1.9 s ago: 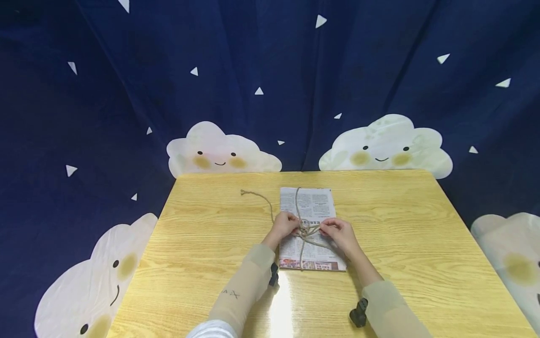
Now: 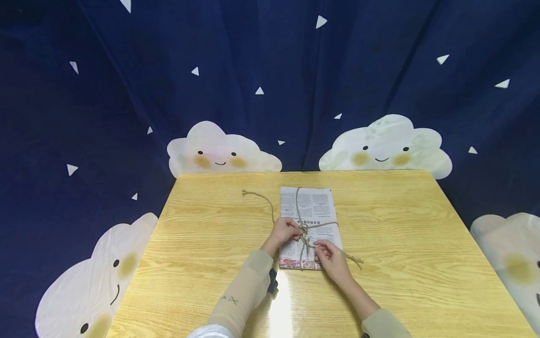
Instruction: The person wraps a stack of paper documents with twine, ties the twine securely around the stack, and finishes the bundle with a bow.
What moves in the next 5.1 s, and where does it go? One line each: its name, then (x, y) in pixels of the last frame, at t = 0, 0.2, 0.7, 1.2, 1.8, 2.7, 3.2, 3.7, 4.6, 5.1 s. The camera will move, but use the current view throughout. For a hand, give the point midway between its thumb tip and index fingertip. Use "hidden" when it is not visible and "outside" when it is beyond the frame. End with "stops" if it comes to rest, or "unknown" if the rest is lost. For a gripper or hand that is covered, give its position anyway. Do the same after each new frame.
right hand: (317, 247) (322, 246) (325, 245) (327, 238) (323, 222) (312, 218) (311, 218) (311, 227) (320, 249) (321, 250)

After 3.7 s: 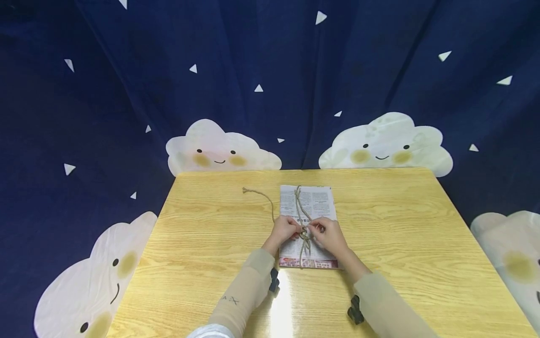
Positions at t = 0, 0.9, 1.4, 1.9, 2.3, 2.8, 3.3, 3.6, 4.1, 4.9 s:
left hand: (303, 229) (312, 231) (310, 232) (310, 236) (305, 230) (291, 224) (283, 224) (281, 224) (279, 222) (279, 218)
right hand: (311, 226) (320, 248) (321, 249) (323, 247) (326, 233) (329, 224) (332, 225) (335, 225) stops

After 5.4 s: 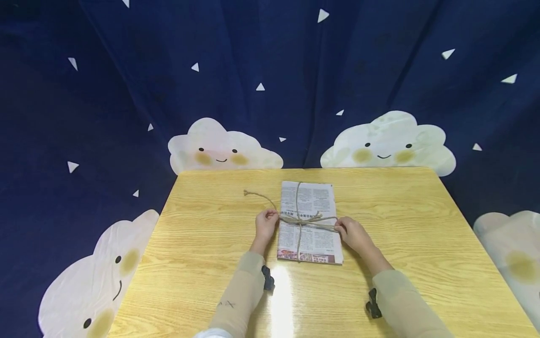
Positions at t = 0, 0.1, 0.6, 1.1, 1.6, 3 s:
left hand: (280, 213) (281, 211) (284, 208) (279, 221) (284, 228) unknown
right hand: (338, 227) (336, 225) (330, 213) (332, 217) (339, 226) unknown

